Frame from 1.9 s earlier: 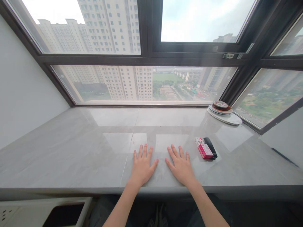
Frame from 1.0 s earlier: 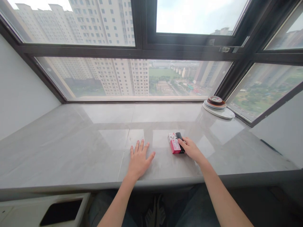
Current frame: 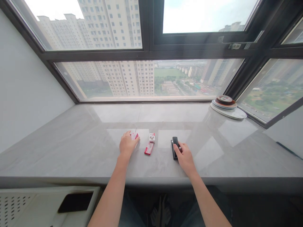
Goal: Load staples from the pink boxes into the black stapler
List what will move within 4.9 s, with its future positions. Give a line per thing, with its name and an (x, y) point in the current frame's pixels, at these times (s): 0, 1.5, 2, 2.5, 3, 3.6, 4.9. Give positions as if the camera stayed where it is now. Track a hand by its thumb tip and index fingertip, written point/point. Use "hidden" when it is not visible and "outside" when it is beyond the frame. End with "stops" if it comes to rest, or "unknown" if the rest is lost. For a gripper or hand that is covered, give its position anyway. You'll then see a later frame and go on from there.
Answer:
black stapler: (175, 147) (157, 147) (167, 148) (168, 146) (168, 146) (168, 146) (158, 144)
pink staple box: hidden hidden (164, 160) (166, 158) (158, 160) (155, 160) (161, 159)
left hand: (137, 136)/(132, 131) (161, 165)/(161, 151) (158, 165)/(159, 157) (157, 165)/(156, 158) (157, 165)/(156, 156) (156, 164)/(156, 157) (164, 160)/(160, 151)
right hand: (176, 145)/(175, 143) (154, 149)/(155, 145) (185, 147)/(183, 151) (171, 155)/(175, 161) (157, 148)/(158, 149) (160, 161)/(160, 162) (159, 146)/(160, 143)

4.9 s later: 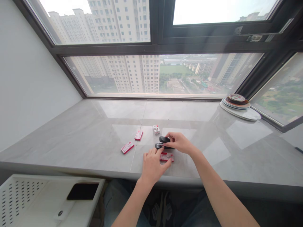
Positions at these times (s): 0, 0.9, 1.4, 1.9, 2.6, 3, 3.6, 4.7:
black stapler: (164, 142) (162, 143) (164, 143) (169, 147) (133, 141) stops
pink staple box: (139, 135) (139, 135) (142, 133) (149, 132) (125, 135) (124, 133) (124, 133) (123, 135)
pink staple box: (166, 157) (132, 147) hidden hidden hidden hidden hidden (125, 146)
small white patterned box: (156, 129) (156, 129) (156, 129) (155, 132) (129, 135) stops
left hand: (170, 159)/(166, 149) (137, 150)/(135, 148) (147, 141)/(144, 130) (156, 138)/(156, 132) (128, 142)/(131, 136) (128, 140)/(130, 136) (128, 140)/(130, 135) (164, 155)/(164, 143)
right hand: (165, 144)/(166, 142) (165, 145)/(166, 142) (166, 145)/(166, 142) (169, 145)/(168, 144) (133, 143)/(131, 142) (132, 142)/(131, 141) (131, 142)/(131, 141) (172, 156)/(173, 143)

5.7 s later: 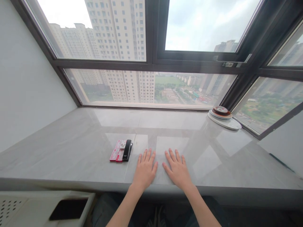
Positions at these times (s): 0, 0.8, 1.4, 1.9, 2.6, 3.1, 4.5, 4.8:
black stapler: (127, 150) (127, 150) (126, 149) (154, 148) (165, 148) stops
pink staple box: (120, 156) (120, 156) (120, 156) (120, 156) (120, 156) (122, 154) (160, 163) (159, 162)
left hand: (156, 163)/(157, 152) (157, 165)/(156, 153) (155, 166)/(155, 154) (154, 163)/(156, 157) (152, 160)/(155, 150) (130, 159)/(126, 151) (157, 167)/(159, 155) (157, 167)/(158, 155)
right hand: (165, 164)/(165, 152) (165, 164)/(166, 152) (122, 149)/(129, 140) (154, 149)/(150, 143) (179, 141)/(177, 139) (178, 158)/(177, 154) (165, 159)/(164, 161) (164, 160)/(162, 162)

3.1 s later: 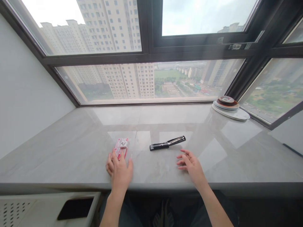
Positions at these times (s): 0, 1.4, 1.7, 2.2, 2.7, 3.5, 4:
black stapler: (168, 144) (168, 144) (168, 144) (168, 144) (168, 144) (172, 152) (172, 152)
pink staple box: (123, 154) (163, 161) (162, 160) (168, 159) (165, 161) stops
left hand: (130, 159)/(126, 150) (160, 166)/(162, 153) (160, 166)/(161, 153) (160, 165)/(161, 152) (159, 158)/(161, 155) (159, 160)/(157, 154) (159, 159)/(157, 154)
right hand: (183, 155)/(181, 151) (169, 157)/(168, 159) (167, 158)/(166, 159) (174, 156)/(174, 155) (169, 165)/(168, 158) (160, 155)/(159, 154) (166, 157)/(166, 158)

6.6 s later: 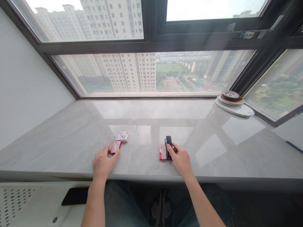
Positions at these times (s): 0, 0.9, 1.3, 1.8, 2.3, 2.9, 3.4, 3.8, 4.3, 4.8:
black stapler: (169, 147) (168, 148) (169, 148) (168, 147) (168, 148) (169, 148) (170, 148) (169, 148) (191, 144) (224, 143)
pink staple box: (119, 136) (119, 136) (119, 136) (119, 142) (160, 151) (163, 151) (164, 152) (163, 152) (187, 150) (221, 147)
pink staple box: (116, 147) (163, 153) (163, 152) (163, 152) hidden hidden hidden hidden hidden hidden
small white patterned box: (125, 136) (125, 136) (125, 136) (125, 136) (125, 136) (125, 136) (156, 138) (162, 140) hidden hidden
left hand: (119, 149)/(115, 143) (166, 161)/(166, 150) (165, 156)/(163, 142) (121, 145)/(121, 136) (161, 159)/(161, 146) (134, 135)/(132, 135) (156, 136)/(156, 137) (162, 140)/(161, 140) unknown
right hand: (170, 146)/(169, 147) (169, 146)/(168, 148) (169, 146)/(169, 147) (169, 146)/(169, 147) (169, 146)/(169, 147) (168, 160)/(174, 145) (166, 162)/(166, 149) (164, 162)/(165, 147) (190, 159)/(187, 152) (220, 153)/(221, 151)

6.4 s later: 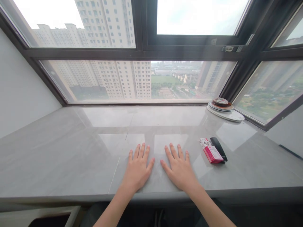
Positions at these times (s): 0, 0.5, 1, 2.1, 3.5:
black stapler: (219, 149) (219, 149) (219, 149) (219, 149) (212, 149)
pink staple box: (214, 154) (214, 154) (214, 154) (214, 154) (206, 154)

